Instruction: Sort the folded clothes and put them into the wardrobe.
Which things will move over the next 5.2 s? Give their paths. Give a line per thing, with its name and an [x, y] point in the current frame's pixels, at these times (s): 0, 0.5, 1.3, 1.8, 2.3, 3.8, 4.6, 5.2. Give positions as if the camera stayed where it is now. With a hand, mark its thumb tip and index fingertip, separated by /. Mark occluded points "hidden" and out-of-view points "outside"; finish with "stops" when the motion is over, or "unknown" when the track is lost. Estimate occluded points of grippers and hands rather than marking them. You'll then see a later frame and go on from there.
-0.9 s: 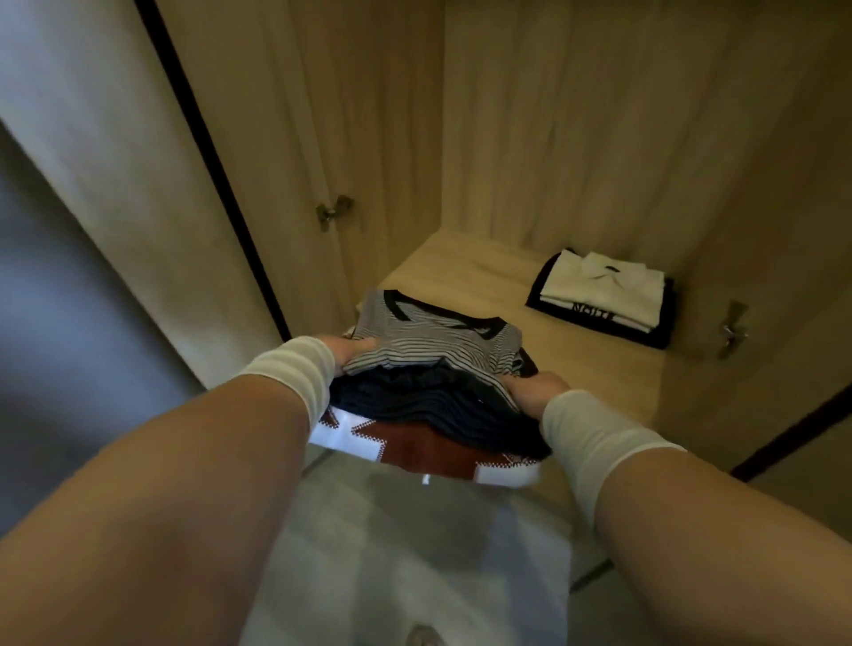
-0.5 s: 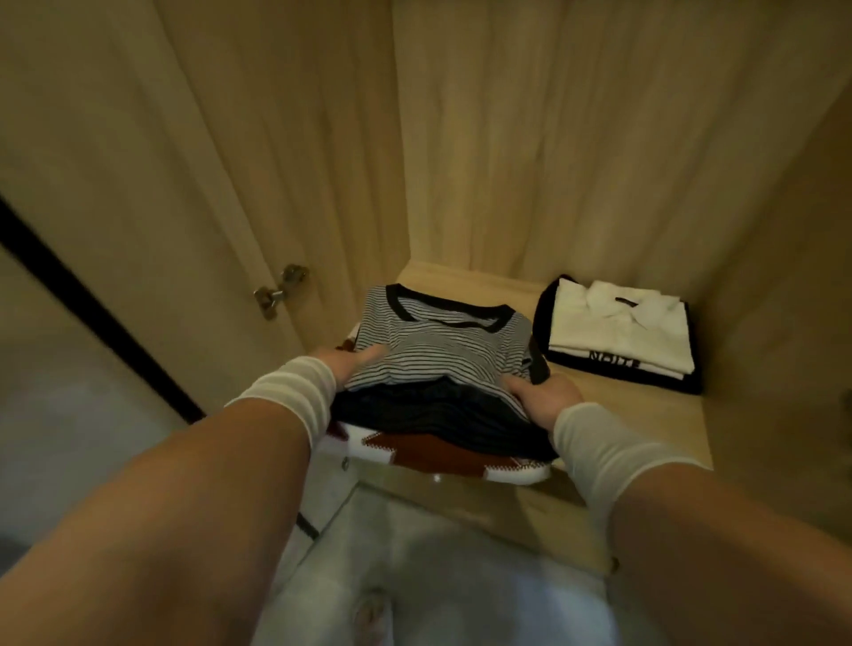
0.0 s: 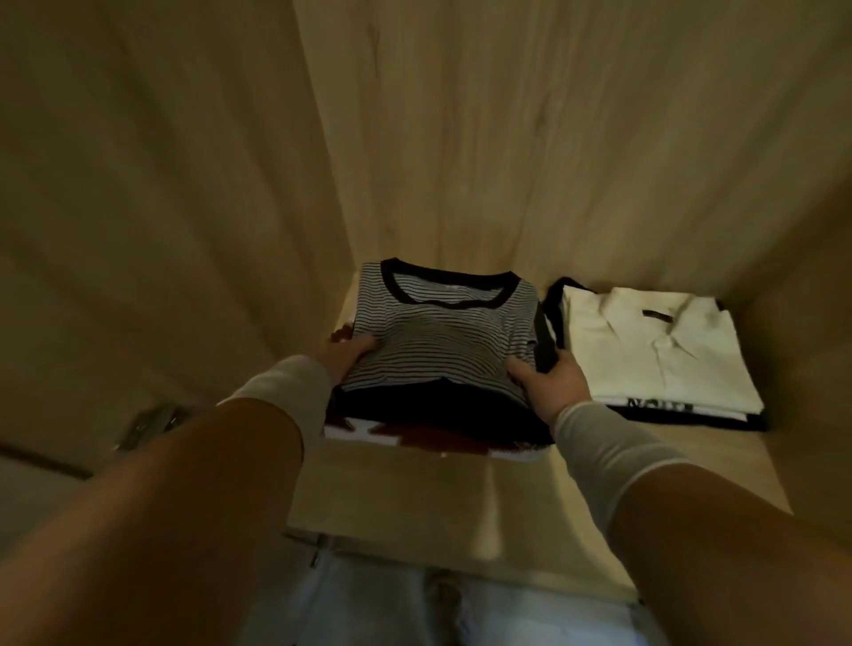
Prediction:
stack of folded clothes with striped shirt on top: [442, 353] [442, 310] [425, 321] [425, 321] [425, 321] [425, 321] hidden hidden
left hand: [393, 334]/[370, 344] [386, 275]/[358, 259] [445, 317]/[431, 290] [436, 426]/[420, 350] unknown
right hand: [502, 358]/[533, 353] [486, 320]/[510, 309] [456, 320]/[474, 291] [459, 431]/[472, 354] unknown

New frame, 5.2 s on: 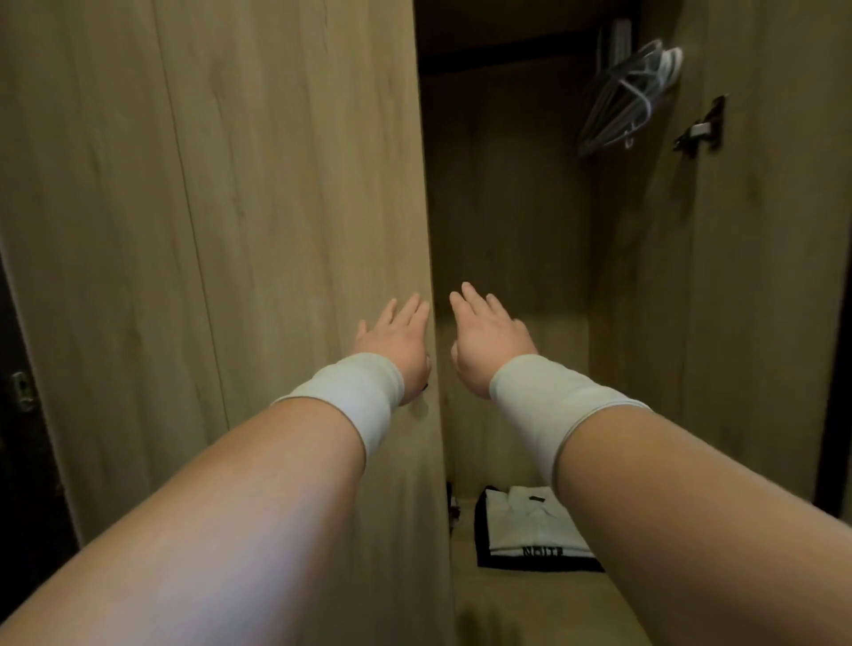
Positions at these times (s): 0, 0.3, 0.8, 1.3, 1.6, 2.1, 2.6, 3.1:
wooden wardrobe door with black knob: [779, 313] [779, 313] [779, 313] outside outside [611, 311] [574, 304] [566, 300]
left hand: [425, 346]/[426, 294] [485, 354]/[480, 278] [815, 219]/[794, 56] outside outside/[825, 249] [478, 331]/[458, 257] [442, 332]/[439, 278] [448, 336]/[438, 280]
right hand: [463, 339]/[455, 287] [509, 361]/[502, 278] outside outside outside [553, 344]/[528, 277] [488, 328]/[477, 282] [486, 327]/[477, 284]

